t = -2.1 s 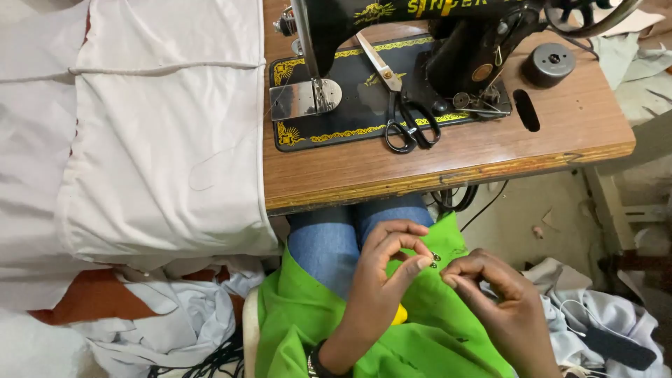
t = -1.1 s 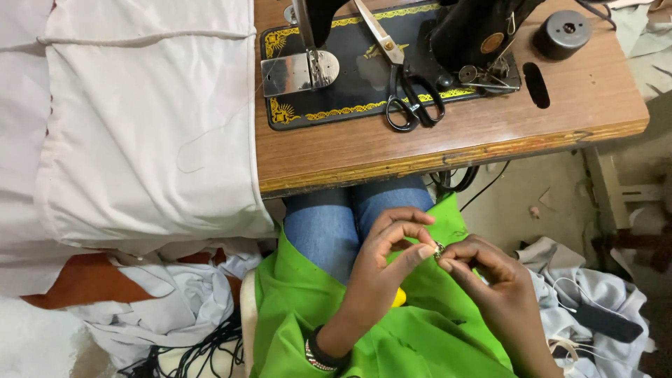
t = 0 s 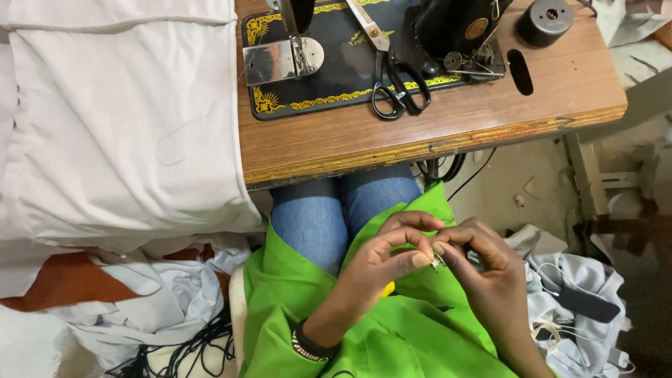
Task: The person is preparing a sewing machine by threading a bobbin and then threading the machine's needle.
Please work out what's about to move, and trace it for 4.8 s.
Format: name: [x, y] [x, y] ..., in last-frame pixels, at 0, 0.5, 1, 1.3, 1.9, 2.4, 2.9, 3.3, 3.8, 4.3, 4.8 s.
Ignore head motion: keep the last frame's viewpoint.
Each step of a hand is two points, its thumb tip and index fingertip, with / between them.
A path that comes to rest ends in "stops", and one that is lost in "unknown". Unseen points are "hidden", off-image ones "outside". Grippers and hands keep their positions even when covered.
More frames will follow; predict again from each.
small metal bobbin: [436, 260] [430, 253] [430, 256] [424, 241] [437, 239] [423, 223] [405, 203] [390, 191] [390, 214] [402, 228] [429, 209]
thin metal rod: [475, 72] [475, 72] [475, 72] [475, 72] [475, 72] [475, 72] [478, 70] [515, 66] [419, 217] [410, 232] [430, 209]
left hand: [427, 257]/[431, 259] [420, 247]/[425, 251] [423, 252]/[425, 253] [415, 238]/[417, 241] [284, 206]/[298, 206] [441, 244]/[448, 230] [407, 206]/[412, 196] [389, 196]/[396, 186] [389, 216]/[395, 205] [398, 233]/[404, 220] [433, 225]/[420, 176]
right hand: [435, 246]/[434, 248] [430, 250]/[429, 252] [429, 251]/[426, 251] [435, 250]/[435, 247] [443, 251]/[444, 237] [442, 240]/[440, 232] [498, 79]/[505, 74] [544, 73]/[547, 73] [454, 226]/[456, 223] [436, 242]/[438, 237] [440, 218]/[432, 215]

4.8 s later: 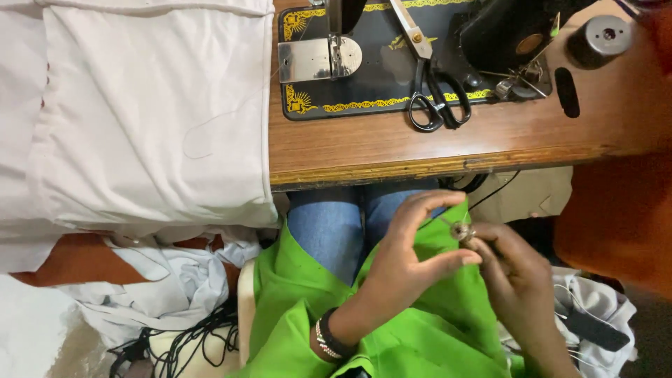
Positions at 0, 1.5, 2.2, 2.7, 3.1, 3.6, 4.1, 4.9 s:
small metal bobbin: [461, 231] [664, 24] [571, 113] [494, 113] [525, 140] [541, 155] [598, 138] [662, 26]
thin metal rod: [468, 235] outside [576, 90] [627, 134] [604, 131] [598, 152] [626, 116] [666, 2]
white sewing thread: hidden [625, 93] hidden hidden hidden hidden [592, 158] [626, 81]
left hand: [476, 256]/[462, 200] [599, 133]/[601, 141] [604, 122]/[581, 92] [497, 127]/[490, 104] [515, 151]/[526, 132] [548, 169]/[544, 143] [599, 191]/[597, 162] [624, 96]/[613, 129]
right hand: [472, 242]/[463, 237] outside/[668, 43] [579, 131]/[565, 125] [601, 159]/[600, 145] [580, 170]/[569, 151] [566, 186]/[562, 167] [618, 150]/[610, 145] outside

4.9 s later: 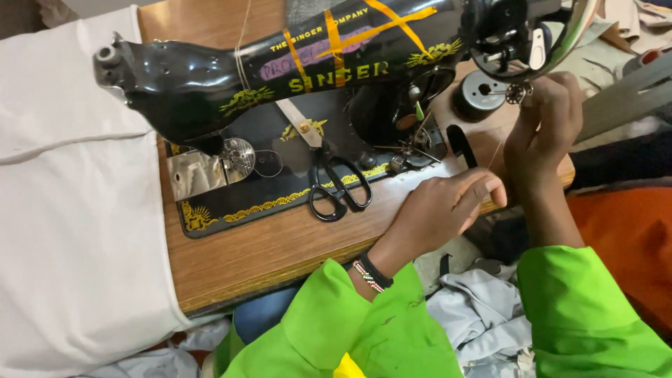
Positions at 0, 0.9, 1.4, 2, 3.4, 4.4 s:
white sewing thread: [497, 153] [499, 154] [501, 156] [505, 156] [512, 150] [516, 155]
left hand: [490, 181]/[495, 204] [479, 201]/[491, 209] [485, 198]/[493, 212] [484, 205]/[495, 210] [488, 206]/[489, 215] [494, 213]/[494, 217]

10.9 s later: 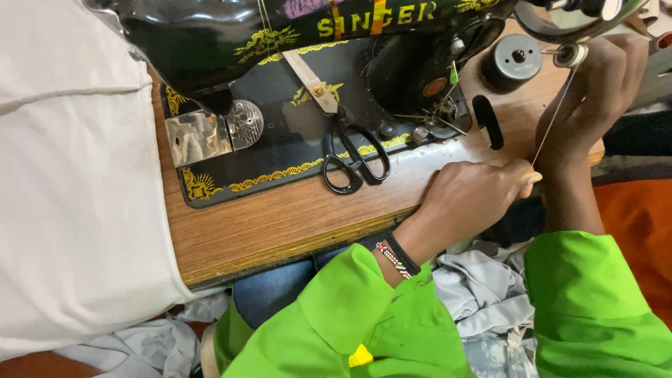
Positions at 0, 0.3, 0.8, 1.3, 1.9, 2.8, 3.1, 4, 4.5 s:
white sewing thread: [552, 118] [552, 117] [555, 118] [555, 117] [551, 117] [557, 116] [557, 116] [564, 116] [538, 149]
left hand: [517, 183]/[515, 188] [524, 181]/[517, 182] [516, 184]/[515, 192] [518, 185]/[518, 192] [512, 186]/[519, 194] [527, 182]/[528, 193] [532, 183]/[526, 194] [540, 179]/[534, 195] [531, 180]/[527, 198]

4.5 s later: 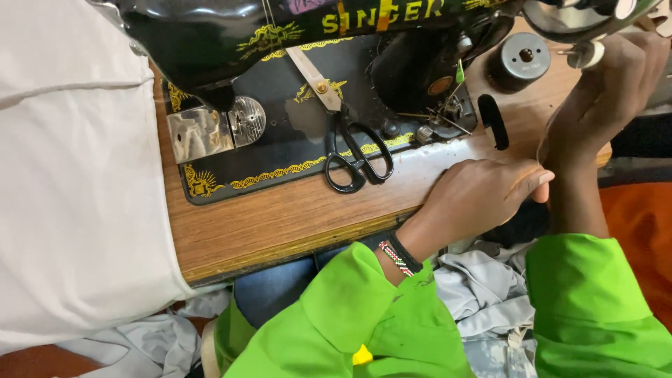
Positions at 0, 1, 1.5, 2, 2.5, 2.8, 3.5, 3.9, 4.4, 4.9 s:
small metal bobbin: [586, 54] [393, 249] [352, 322] [371, 323] [307, 334] [346, 335] [361, 316] [509, 285] [614, 288] outside
thin metal rod: [566, 53] [371, 255] [326, 342] [346, 340] [389, 219] [391, 154] [396, 172] [396, 172] [396, 172] hidden
white sewing thread: [542, 147] hidden hidden hidden [319, 367] [349, 353] [403, 327] [431, 314] [517, 309] [540, 290]
left hand: [535, 178]/[530, 197] [383, 275]/[380, 255] [327, 339]/[323, 334] [302, 361]/[308, 319] [316, 342]/[309, 327] [351, 344]/[342, 319] [364, 336]/[350, 312] [365, 333]/[378, 331] [373, 317]/[380, 289] [422, 147]/[429, 123]
right hand: [608, 45]/[589, 60] [410, 252]/[405, 241] [369, 323]/[365, 308] [382, 320]/[382, 318] [401, 223]/[404, 215] [397, 161]/[406, 160] [373, 318]/[366, 285] [531, 305]/[490, 275] unknown

